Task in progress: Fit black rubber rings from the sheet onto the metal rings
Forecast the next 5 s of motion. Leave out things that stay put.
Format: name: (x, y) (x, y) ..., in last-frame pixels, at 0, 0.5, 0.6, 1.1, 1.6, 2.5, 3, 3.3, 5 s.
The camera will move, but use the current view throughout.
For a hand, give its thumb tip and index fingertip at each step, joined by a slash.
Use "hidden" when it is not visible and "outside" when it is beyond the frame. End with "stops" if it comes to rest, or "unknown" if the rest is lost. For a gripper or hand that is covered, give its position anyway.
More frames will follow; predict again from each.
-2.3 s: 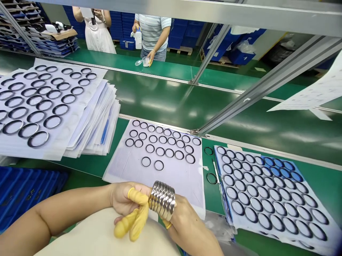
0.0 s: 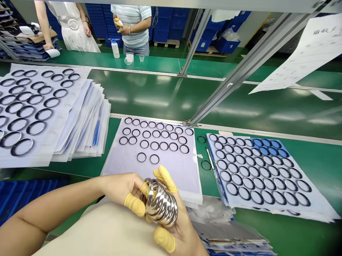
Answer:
stack of shiny metal rings: (161, 203) (158, 203) (159, 209) (161, 200) (157, 199) (159, 203) (161, 191) (161, 196) (156, 178)
left hand: (142, 217)/(155, 215) (145, 236)/(159, 221) (146, 241)/(160, 229) (150, 218)/(159, 217) (151, 196)/(156, 207) (131, 209)/(128, 220) (143, 205)/(157, 216) (137, 213)/(154, 229) (144, 179)/(150, 185)
right hand: (159, 240)/(155, 180) (165, 230)/(150, 209) (175, 230)/(158, 221) (167, 217)/(155, 203) (160, 217)/(153, 236) (140, 220)/(133, 220) (160, 190)/(144, 178) (156, 190)/(149, 169) unknown

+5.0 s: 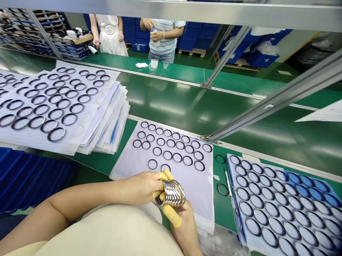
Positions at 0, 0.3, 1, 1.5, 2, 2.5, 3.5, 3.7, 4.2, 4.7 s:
stack of shiny metal rings: (172, 193) (154, 180) (137, 174) (151, 177) (158, 183) (170, 186) hidden hidden hidden hidden
stack of shiny metal rings: hidden hidden hidden hidden hidden hidden hidden (165, 170) (200, 165) (188, 160)
left hand: (158, 190)/(165, 199) (142, 178)/(148, 175) (124, 172)/(126, 172) (134, 177)/(134, 177) (145, 182)/(145, 182) (153, 187)/(153, 188) (152, 170)/(152, 168) (152, 171)/(150, 168) (136, 149)/(138, 150) (136, 147)/(134, 143)

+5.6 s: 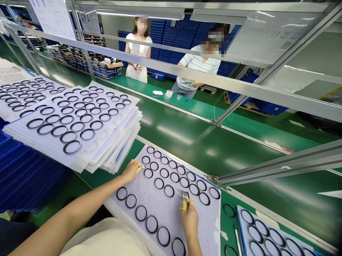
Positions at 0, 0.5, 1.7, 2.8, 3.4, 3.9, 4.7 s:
stack of shiny metal rings: (185, 196) (162, 206) (170, 234) outside outside (166, 230) outside
left hand: (144, 169)/(144, 168) (161, 196)/(158, 198) (163, 252)/(172, 217) (150, 241)/(156, 235) outside (168, 250)/outside outside
right hand: (184, 199)/(184, 201) (170, 213)/(163, 210) (152, 242)/(144, 231) outside outside outside/(171, 251) outside/(162, 245)

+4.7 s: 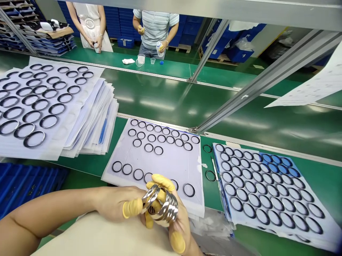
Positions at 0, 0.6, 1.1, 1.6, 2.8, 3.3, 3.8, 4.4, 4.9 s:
stack of shiny metal rings: (161, 204) (157, 205) (154, 196) (156, 195) (140, 171) (131, 155) (144, 160) (163, 165) hidden
left hand: (145, 203)/(148, 230) (159, 201)/(152, 210) (150, 186)/(156, 201) (146, 186)/(160, 197) (133, 165)/(136, 164) (119, 156)/(121, 158) (131, 161)/(131, 162) (139, 163)/(140, 162) (134, 146)/(134, 144)
right hand: (147, 246)/(149, 186) (149, 235)/(151, 192) (156, 213)/(150, 207) (154, 209)/(151, 207) (142, 171)/(141, 176) (129, 157)/(134, 162) (142, 162)/(145, 165) (161, 166)/(164, 167) (167, 162)/(169, 161)

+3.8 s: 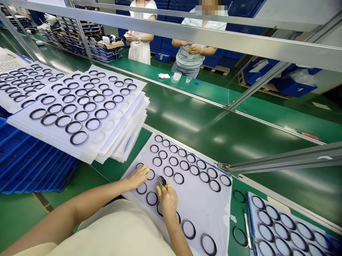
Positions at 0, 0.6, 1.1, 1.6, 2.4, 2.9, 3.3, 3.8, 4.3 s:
stack of shiny metal rings: (161, 183) (183, 198) hidden hidden hidden hidden hidden hidden hidden
stack of shiny metal rings: hidden hidden hidden (173, 172) (195, 177) (217, 185) (207, 177) (215, 180) (212, 176)
left hand: (148, 178)/(147, 180) (155, 185)/(157, 184) (154, 163)/(154, 160) (158, 167)/(157, 165) (161, 180)/(160, 179) (155, 158)/(155, 157) (155, 153)/(155, 149) (163, 154)/(164, 155) (173, 172)/(169, 175)
right hand: (160, 185)/(161, 190) (180, 199)/(182, 200) (188, 196)/(190, 195) (171, 178)/(173, 178) (198, 181)/(196, 181) (214, 188)/(216, 187) (202, 180)/(204, 179) (210, 179)/(211, 179) (208, 176)/(208, 177)

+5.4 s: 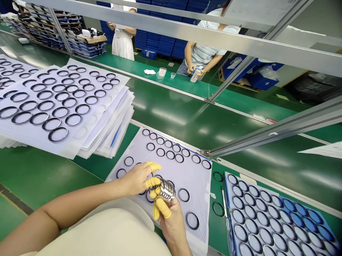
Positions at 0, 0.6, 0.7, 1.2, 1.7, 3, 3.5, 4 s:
stack of shiny metal rings: (165, 190) (167, 211) (168, 213) (162, 214) (166, 209) (164, 206) (165, 217) (169, 225)
left hand: (160, 181)/(162, 173) (152, 221)/(168, 188) (151, 224)/(168, 188) (148, 206)/(149, 220) (161, 225)/(173, 251) (162, 231)/(168, 222) (148, 241)/(146, 221) (159, 250)/outside
right hand: (157, 197)/(155, 193) (151, 220)/(142, 205) (152, 221)/(144, 206) (163, 220)/(150, 226) (156, 222)/(146, 203) (179, 239)/(163, 229) (158, 241)/(149, 240) outside/(144, 207)

